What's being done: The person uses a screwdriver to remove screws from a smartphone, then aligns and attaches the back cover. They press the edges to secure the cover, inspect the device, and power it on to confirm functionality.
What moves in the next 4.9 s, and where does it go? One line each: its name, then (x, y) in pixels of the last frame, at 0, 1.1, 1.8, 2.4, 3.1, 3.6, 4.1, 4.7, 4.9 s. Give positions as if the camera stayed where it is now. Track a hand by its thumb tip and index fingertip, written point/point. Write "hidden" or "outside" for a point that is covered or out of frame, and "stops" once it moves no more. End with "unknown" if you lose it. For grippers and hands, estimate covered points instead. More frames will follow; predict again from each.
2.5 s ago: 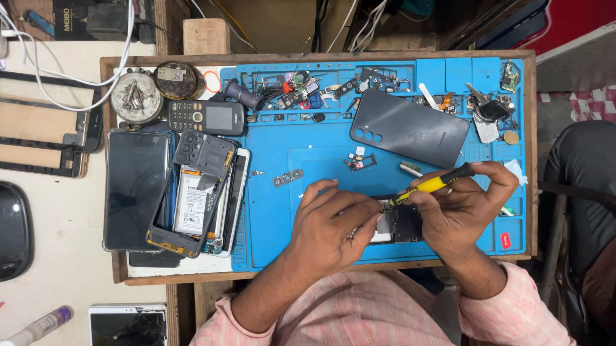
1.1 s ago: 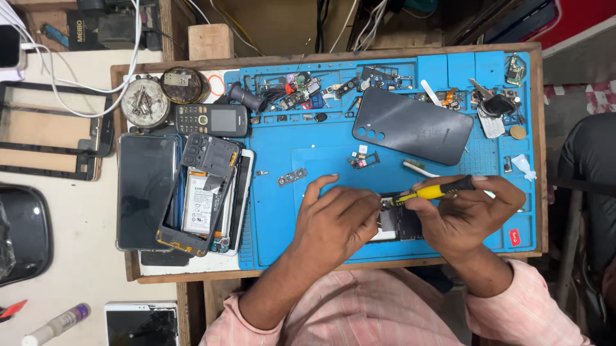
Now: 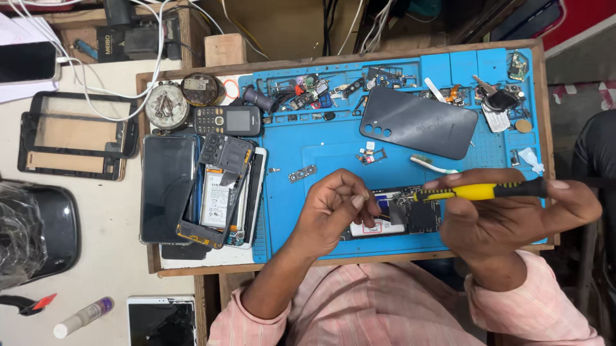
yellow and black screwdriver: (475, 192) (462, 206) (459, 201) (485, 199) (460, 237) (443, 232) (446, 225) (442, 230) (450, 223)
left hand: (361, 198)/(364, 196) (362, 201)/(366, 201) (364, 202)/(368, 203) (354, 201)/(368, 187) (391, 238)/(402, 197) (392, 242)/(402, 197) (372, 244)/(369, 196) (368, 243)/(362, 195) (368, 243)/(360, 194)
right hand: (449, 200)/(532, 186) (436, 198)/(507, 194) (433, 198)/(502, 196) (468, 191)/(542, 194) (443, 239)/(500, 239) (424, 243)/(480, 230) (424, 241)/(478, 215) (434, 259)/(477, 219) (430, 238)/(485, 204)

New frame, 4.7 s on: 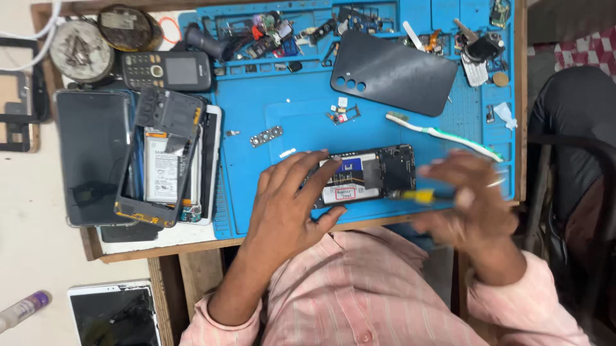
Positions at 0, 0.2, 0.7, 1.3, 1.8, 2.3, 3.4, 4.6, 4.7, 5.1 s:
yellow and black screwdriver: (423, 196) (430, 187) (424, 191) (415, 204) (419, 197) (418, 196) (427, 210) (516, 149) (513, 152) (497, 182)
opened smartphone with blue-labelled battery: (361, 177) (361, 177) (360, 178) (362, 176) (361, 177) (364, 175) (369, 179) (370, 179) (370, 180) (369, 187)
left hand: (344, 213)/(337, 161) (343, 213)/(335, 160) (342, 213)/(333, 159) (345, 211)/(335, 153) (346, 208)/(333, 153) (345, 209)/(331, 147) (347, 210)/(333, 150) (347, 213)/(337, 169) (347, 213)/(337, 166) (347, 218)/(342, 171)
right hand: (413, 226)/(461, 184) (408, 204)/(468, 167) (400, 210)/(458, 176) (419, 217)/(439, 203) (409, 225)/(449, 198) (407, 227)/(443, 195) (408, 219)/(447, 206) (495, 159)/(566, 126) (488, 154)/(530, 129) (472, 166)/(481, 158)

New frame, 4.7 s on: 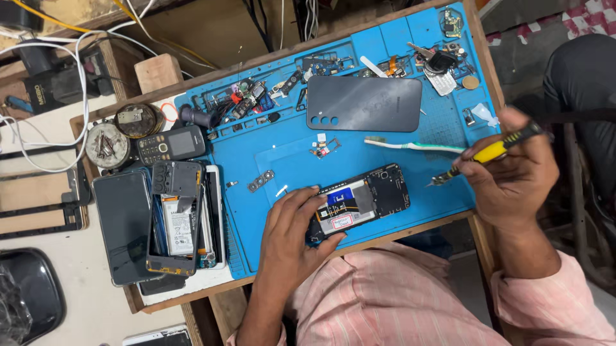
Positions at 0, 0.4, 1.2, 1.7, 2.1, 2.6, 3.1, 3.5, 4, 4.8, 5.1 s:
yellow and black screwdriver: (489, 153) (477, 185) (433, 159) (425, 164) (426, 169) (410, 156) (414, 165) (383, 181) (377, 185) stops
opened smartphone with blue-labelled battery: (356, 204) (355, 210) (352, 199) (354, 207) (354, 208) (355, 215) (325, 214) (240, 259) (252, 279) (264, 294) outside
left hand: (343, 238)/(322, 197) (343, 243)/(326, 200) (367, 245)/(319, 188) (340, 233)/(326, 195) (341, 235)/(326, 196) (340, 238)/(328, 195) (319, 233)/(300, 198) (253, 270)/(242, 234) (276, 305)/(265, 249) (271, 316)/(264, 246) outside/(205, 298)
right hand: (466, 160)/(501, 129) (451, 174)/(455, 166) (394, 170)/(419, 153) (387, 172)/(409, 158) (389, 175)/(411, 163) (377, 163)/(393, 152) (380, 177)/(390, 165) (404, 193)/(367, 185) (363, 171)/(334, 165) (201, 214)/(160, 194) (165, 272)/(95, 195)

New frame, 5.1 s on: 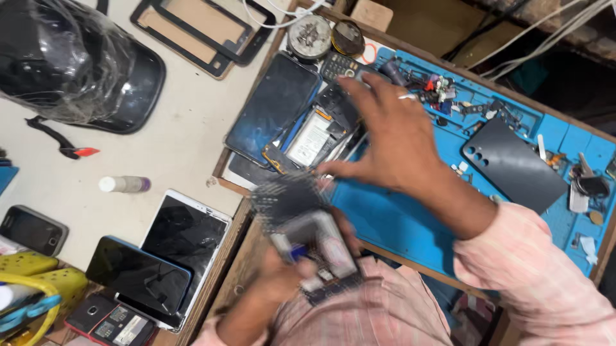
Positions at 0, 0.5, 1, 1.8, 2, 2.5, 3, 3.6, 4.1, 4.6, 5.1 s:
opened smartphone with blue-labelled battery: (308, 240) (259, 212) (268, 219) (396, 200) (338, 223) (343, 230) (381, 210) (408, 213) (433, 218) (434, 216) (454, 226)
dark phone back cover with three camera holes: (514, 166) (514, 166) (514, 166) (514, 166) (514, 166) (514, 166) (509, 170) (553, 174) (536, 213) (533, 223) (505, 218)
gray phone midframe with orange tape: (313, 133) (314, 132) (454, 135) (586, 208) (451, 169) (362, 132) (352, 142) stops
left hand: (314, 268)/(343, 217) (267, 228)/(256, 160) (279, 240)/(274, 162) (418, 215)/(418, 158) (346, 223)/(382, 191) (338, 270)/(364, 197) (398, 231)/(408, 198) (417, 235)/(421, 177) (439, 242)/(443, 178) (440, 253)/(448, 196) (465, 266)/(429, 166)
right hand: (322, 172)/(345, 79) (292, 195)/(312, 90) (436, 163)/(480, 54) outside/(565, 150) (441, 241)/(480, 115) (360, 206)/(385, 103) (508, 204)/(540, 158) (560, 196)/(582, 154) (572, 228)/(553, 185) (611, 242)/(525, 199) (529, 233)/(552, 201)

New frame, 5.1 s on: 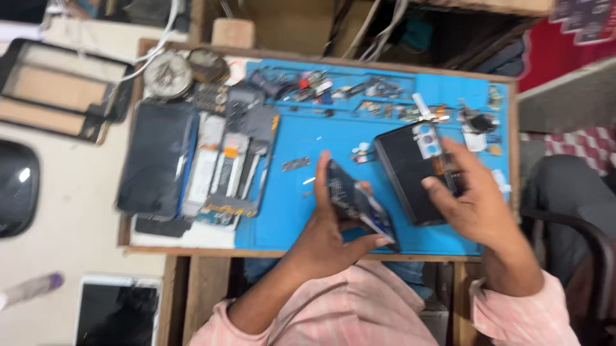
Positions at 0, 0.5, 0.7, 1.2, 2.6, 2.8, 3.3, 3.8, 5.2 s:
opened smartphone with blue-labelled battery: (361, 206) (387, 213) (388, 212) (373, 212) (372, 218) (371, 219) (374, 222) (358, 200) (373, 216)
dark phone back cover with three camera holes: (416, 174) (426, 168) (408, 181) (406, 178) (406, 194) (402, 193) (390, 203) (374, 186) (391, 195)
left hand: (382, 240)/(321, 156) (406, 252)/(355, 172) (408, 253)/(351, 169) (391, 250)/(330, 160) (384, 252)/(327, 162) (385, 256)/(330, 162) (391, 253)/(331, 169) (368, 219)/(331, 161) (367, 236)/(329, 157)
right hand: (431, 183)/(439, 148) (450, 182)/(447, 165) (440, 191)/(432, 177) (423, 181)/(427, 165) (407, 199)/(407, 186) (410, 197)/(407, 184) (403, 202)/(400, 190) (387, 189)/(387, 180) (383, 215)/(383, 209)

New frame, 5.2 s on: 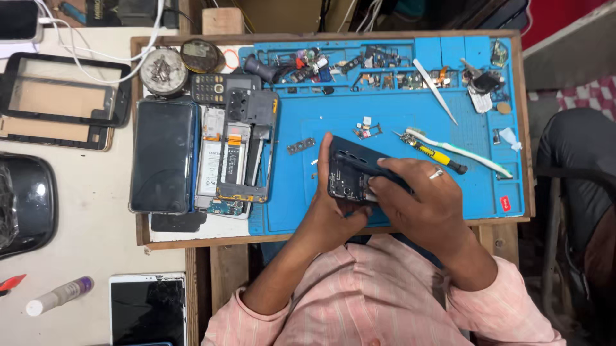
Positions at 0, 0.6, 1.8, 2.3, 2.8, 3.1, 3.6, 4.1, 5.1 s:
left hand: (366, 213)/(321, 138) (366, 209)/(324, 137) (365, 213)/(329, 141) (365, 210)/(323, 141) (363, 209)/(319, 142) (363, 209)/(319, 142) (365, 211)/(320, 143) (332, 184)/(322, 143) (324, 179)/(322, 143)
right hand: (379, 189)/(377, 183) (382, 197)/(371, 186) (381, 193)/(376, 191) (383, 196)/(369, 185) (387, 198)/(368, 189) (383, 201)/(367, 191) (382, 204)/(366, 191) (370, 210)/(365, 192) (366, 213)/(364, 193)

